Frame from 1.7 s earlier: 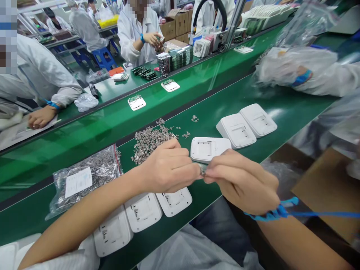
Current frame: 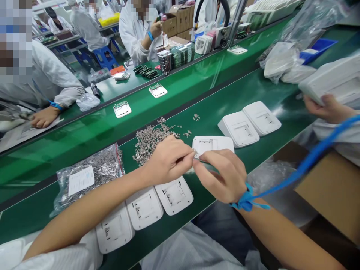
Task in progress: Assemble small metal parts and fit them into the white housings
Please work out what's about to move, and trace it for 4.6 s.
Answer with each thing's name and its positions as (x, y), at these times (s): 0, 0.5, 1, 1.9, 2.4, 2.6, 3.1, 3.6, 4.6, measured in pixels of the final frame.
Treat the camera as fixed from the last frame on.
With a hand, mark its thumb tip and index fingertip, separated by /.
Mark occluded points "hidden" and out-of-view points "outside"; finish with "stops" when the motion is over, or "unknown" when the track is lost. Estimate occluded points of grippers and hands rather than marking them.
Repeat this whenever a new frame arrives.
small metal spring contacts: (196, 154) (192, 149) (193, 146) (196, 153) (197, 163) (199, 165) (201, 159) (205, 182) (230, 142)
left hand: (194, 153)/(188, 165) (192, 145)/(187, 157) (190, 149)/(186, 148) (192, 156)/(194, 159) (194, 158)/(192, 165) (203, 169)/(197, 177) (198, 167)/(193, 167) (207, 190)/(197, 192) (238, 166)/(221, 158)
right hand: (198, 164)/(190, 169) (189, 157)/(187, 153) (196, 142)/(200, 142) (203, 147)/(204, 157) (198, 170)/(194, 171) (203, 174)/(201, 180) (201, 155)/(203, 166) (209, 200)/(205, 204) (231, 141)/(226, 136)

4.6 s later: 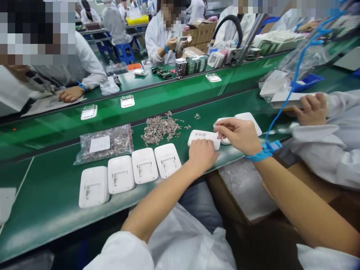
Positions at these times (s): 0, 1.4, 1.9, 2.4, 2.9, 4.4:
white plastic housing: (204, 140) (204, 151) (204, 151) (205, 151) (205, 151) (201, 151)
small metal spring contacts: (215, 129) (200, 147) hidden hidden hidden hidden
left hand: (219, 150)/(209, 145) (212, 165)/(210, 159) (210, 162)/(206, 152) (211, 162)/(207, 151) (210, 163)/(207, 153) (212, 163)/(207, 159)
right hand: (216, 127)/(214, 125) (198, 145)/(200, 144) (207, 150)/(200, 148) (206, 150)/(201, 149) (203, 144)/(200, 142) (198, 146)/(197, 144)

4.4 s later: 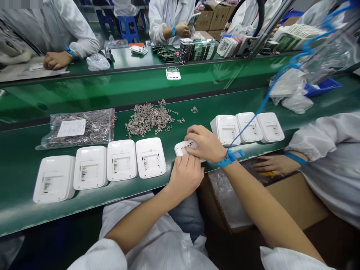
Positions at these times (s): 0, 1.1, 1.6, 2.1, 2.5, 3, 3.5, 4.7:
white plastic housing: (91, 167) (90, 165) (63, 171) outside stops
white plastic housing: (121, 160) (121, 160) (77, 173) (46, 176) stops
white plastic housing: (151, 157) (151, 157) (108, 168) (83, 171) stops
white plastic housing: (189, 151) (177, 153) (140, 161) (116, 164) stops
white plastic housing: (226, 130) (226, 130) (226, 130) (208, 126) (186, 144) (177, 153) (184, 160) (181, 161)
left hand: (200, 166)/(196, 161) (94, 167)/(45, 177) unknown
right hand: (187, 145)/(186, 143) (159, 166)/(169, 166) (123, 170)/(126, 166) (195, 137)/(197, 136) (185, 110)/(186, 112) (190, 110)/(188, 109) (186, 150)/(184, 153) (187, 159)/(180, 157)

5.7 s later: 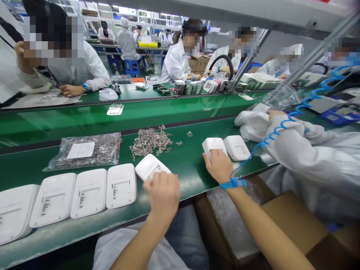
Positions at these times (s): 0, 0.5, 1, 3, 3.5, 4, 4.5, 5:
white plastic housing: (152, 170) (155, 175) (155, 175) (155, 175) (155, 175) (155, 175) (153, 172) (152, 180)
white plastic housing: (215, 149) (200, 165) (203, 170) hidden (200, 169) (204, 177) (200, 175) (179, 175)
left hand: (175, 176)/(173, 183) (204, 178)/(203, 177) (201, 176)/(200, 178) unknown
right hand: (207, 153)/(211, 152) (178, 133)/(178, 133) (180, 132)/(176, 131) unknown

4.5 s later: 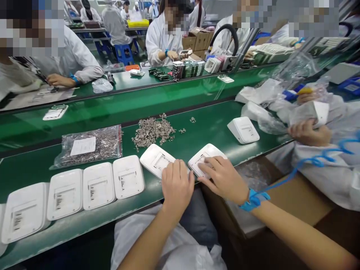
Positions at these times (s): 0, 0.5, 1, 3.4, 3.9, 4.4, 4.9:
white plastic housing: (159, 162) (158, 170) (141, 177) stops
white plastic housing: (207, 161) (184, 163) (168, 169) stops
white plastic housing: (244, 130) (244, 130) (244, 129) hidden hidden (209, 150) (209, 150)
left hand: (191, 171)/(185, 163) (179, 189)/(169, 179) (170, 182)/(163, 177) (169, 119)/(171, 121) unknown
right hand: (201, 177)/(201, 167) (196, 187)/(184, 173) (225, 129)/(225, 122) unknown

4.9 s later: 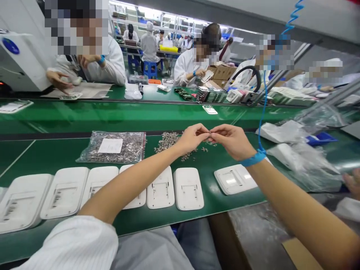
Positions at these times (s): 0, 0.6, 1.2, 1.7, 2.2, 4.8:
small metal spring contacts: (210, 135) (212, 142) (220, 144) (242, 148) (254, 156) hidden
left hand: (210, 135)/(207, 136) (212, 143)/(209, 145) (211, 145)/(208, 150) (245, 143)/(235, 150) (253, 158)/(243, 167) unknown
right hand: (208, 136)/(210, 133) (215, 147)/(213, 151) (224, 140)/(225, 145) (245, 154)/(248, 153) (259, 163)/(255, 157) (252, 264)/(239, 264)

